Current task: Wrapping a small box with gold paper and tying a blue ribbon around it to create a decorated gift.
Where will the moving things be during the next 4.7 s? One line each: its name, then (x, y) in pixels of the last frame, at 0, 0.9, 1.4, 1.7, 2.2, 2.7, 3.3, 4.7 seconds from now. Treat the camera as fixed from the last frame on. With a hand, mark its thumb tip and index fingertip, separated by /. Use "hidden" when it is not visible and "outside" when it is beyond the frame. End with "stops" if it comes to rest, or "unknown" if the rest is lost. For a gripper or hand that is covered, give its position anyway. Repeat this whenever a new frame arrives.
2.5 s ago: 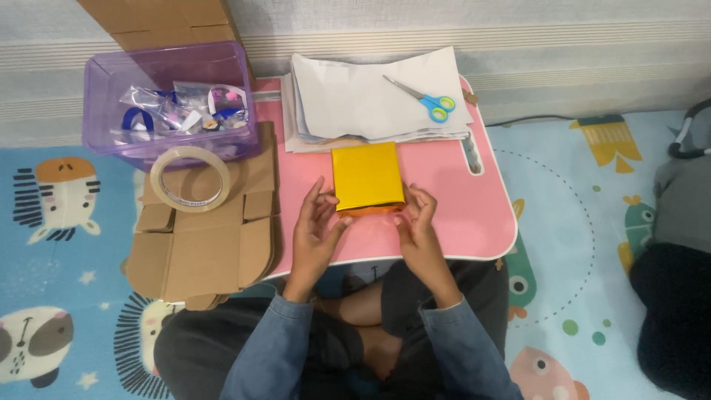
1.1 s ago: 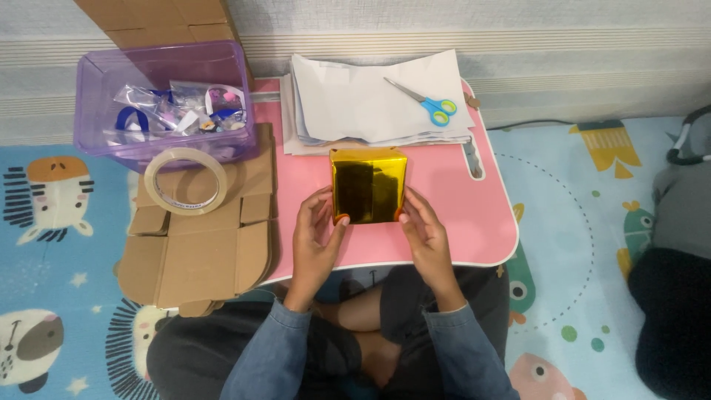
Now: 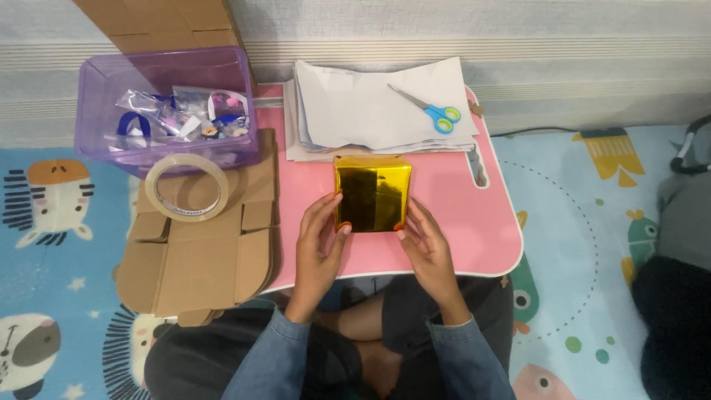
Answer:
gold-wrapped gift box: (372, 196) (371, 197) (365, 194) (363, 189) (362, 180) stops
blue satin ribbon: (134, 122) (134, 122) (134, 122) (134, 122) (134, 122) (134, 122) (128, 116) outside
left hand: (348, 226)/(340, 196) (344, 226)/(337, 193) (345, 226)/(323, 187) (341, 224)/(325, 191) (367, 244)/(355, 208) (372, 243)/(356, 207) (379, 251)/(368, 229) (375, 240)/(359, 201)
right hand: (401, 235)/(409, 197) (373, 251)/(378, 209) (375, 249)/(389, 210) (372, 249)/(385, 211) (360, 234)/(358, 201) (216, 146)/(190, 114) (172, 119)/(167, 127) outside

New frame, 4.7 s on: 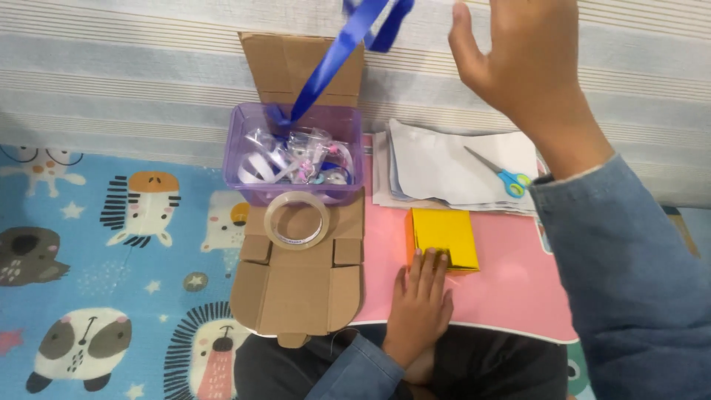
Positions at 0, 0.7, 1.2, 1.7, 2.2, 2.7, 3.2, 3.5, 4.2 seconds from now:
blue satin ribbon: (347, 40) (508, 237) (517, 315) (511, 335) (502, 331) (487, 316) (468, 315) (454, 289) (441, 260)
left hand: (450, 293)/(442, 256) (441, 301)/(443, 283) (451, 323)/(462, 311) (428, 354)/(441, 336) (424, 353)/(426, 329) (405, 328)/(408, 320) (378, 317)/(383, 309) (347, 290)/(353, 283) (333, 262)/(333, 264)
right hand: (457, 3)/outside (578, 284)/(563, 272) (576, 329)/(575, 318) (621, 333)/(617, 314) (635, 329)/(620, 313) (610, 322)/(598, 308) (569, 316)/(555, 311) (574, 305)/(565, 294) (563, 255)/(557, 263)

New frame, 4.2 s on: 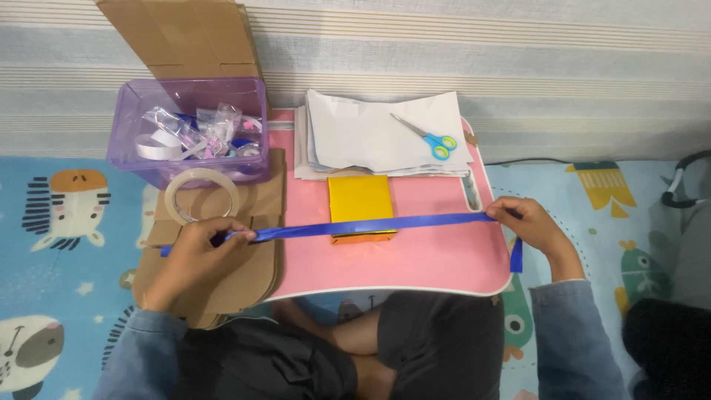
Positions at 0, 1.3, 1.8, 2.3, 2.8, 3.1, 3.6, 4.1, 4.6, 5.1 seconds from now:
blue satin ribbon: (362, 227) (360, 204) (361, 204) (361, 201) (359, 206) (358, 205) (361, 208) (369, 213) (371, 193) (390, 208)
left hand: (247, 240)/(249, 242) (258, 220)/(249, 224) (257, 222)/(246, 221) (252, 220)/(242, 221) (250, 222)/(239, 218) (256, 222)/(242, 220) (262, 298)/(223, 249) (264, 312)/(261, 273) (291, 301)/(288, 265) (335, 281)/(335, 269)
right hand: (490, 210)/(486, 219) (474, 199)/(474, 201) (475, 197)/(479, 198) (471, 193)/(484, 195) (481, 194)/(475, 190) (480, 190)/(481, 191) (481, 205)/(479, 198) (481, 209)/(479, 201) (481, 207)/(478, 198) (485, 210)/(473, 200)

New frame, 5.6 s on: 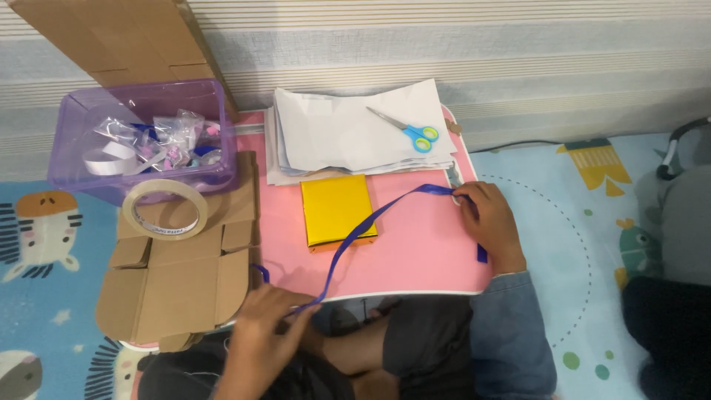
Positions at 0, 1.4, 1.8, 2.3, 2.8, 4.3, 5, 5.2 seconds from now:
gold-wrapped gift box: (339, 211) (339, 211) (339, 211) (339, 211) (339, 211) (506, 232) (501, 264) (361, 240)
blue satin ribbon: (362, 228) (337, 229) (335, 221) (333, 222) (333, 222) (351, 243) (339, 240) (312, 242)
left hand: (313, 313)/(309, 305) (213, 265)/(204, 269) (198, 264)/(179, 228) (339, 281)/(325, 243) (340, 278)/(326, 240) (342, 282)/(323, 246) (345, 281)/(323, 245) (328, 278)/(327, 250)
right hand: (461, 204)/(456, 195) (451, 207)/(453, 206) (467, 210)/(463, 192) (456, 236)/(446, 222) (350, 270)/(353, 236) (507, 282)/(506, 270) (517, 319)/(514, 321) (386, 278)/(379, 280)

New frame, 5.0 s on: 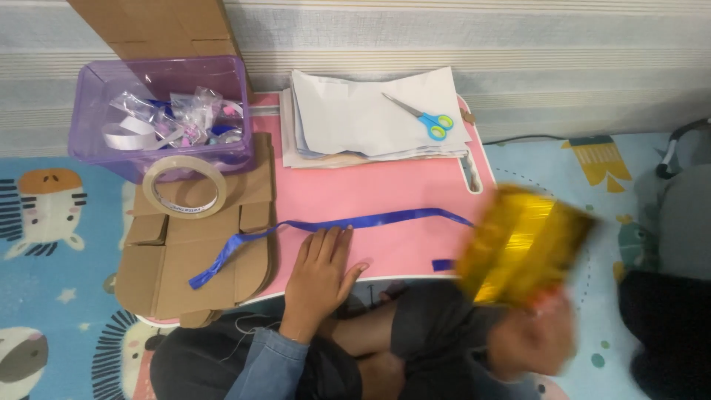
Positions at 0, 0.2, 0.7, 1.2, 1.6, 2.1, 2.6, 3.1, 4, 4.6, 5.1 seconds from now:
gold-wrapped gift box: (524, 247) (386, 220) (371, 206) (371, 206) (371, 206) (371, 206) (390, 242) (393, 235) stops
blue satin ribbon: (361, 221) (333, 224) (328, 219) (328, 219) (321, 218) (328, 228) (340, 224) (343, 252) (336, 222) (375, 246) (391, 248)
left hand: (366, 262)/(345, 226) (348, 259)/(347, 232) (315, 256)/(320, 235) (211, 289)/(187, 264) (207, 295)/(207, 286) (180, 255)/(169, 237) (283, 166)/(271, 147) (361, 318)/(290, 230) (337, 257)/(332, 232) (360, 235)/(361, 224) (374, 241)/(378, 232)
right hand: (536, 300)/(533, 301) (409, 259)/(403, 260) (409, 248)/(399, 232) (459, 259)/(466, 238) (458, 281)/(457, 259) (536, 275)/(534, 267) (565, 188)/(564, 184) (482, 259)/(481, 244) (447, 228)/(446, 219) (439, 224)/(439, 224) (424, 230)/(429, 223)

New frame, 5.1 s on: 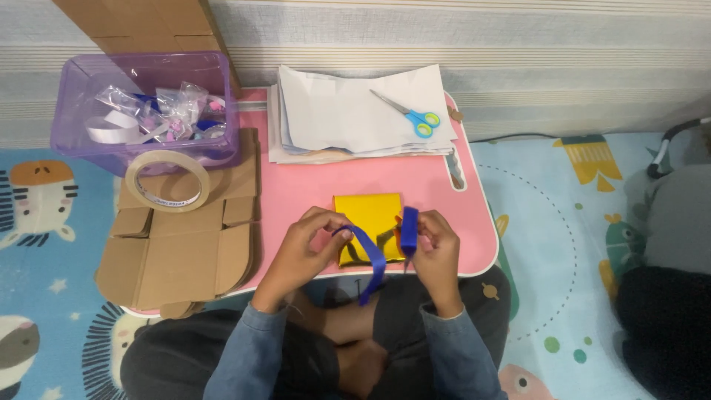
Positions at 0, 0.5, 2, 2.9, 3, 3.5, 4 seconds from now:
gold-wrapped gift box: (369, 229) (366, 246) stops
blue satin ribbon: (368, 244) (393, 230) (388, 259) (375, 243) (383, 232) (379, 209) (353, 226)
left hand: (348, 236)/(352, 228) (351, 230)/(354, 227) (360, 239)/(361, 234) (360, 231)/(359, 225) (358, 231)/(360, 226) (358, 225)/(358, 223) (362, 233)/(364, 223)
right hand: (400, 227)/(406, 220) (389, 228)/(389, 234) (391, 224)/(394, 224) (365, 245)/(370, 247) (367, 245)/(370, 244) (368, 244)/(367, 239) (367, 242)/(364, 236)

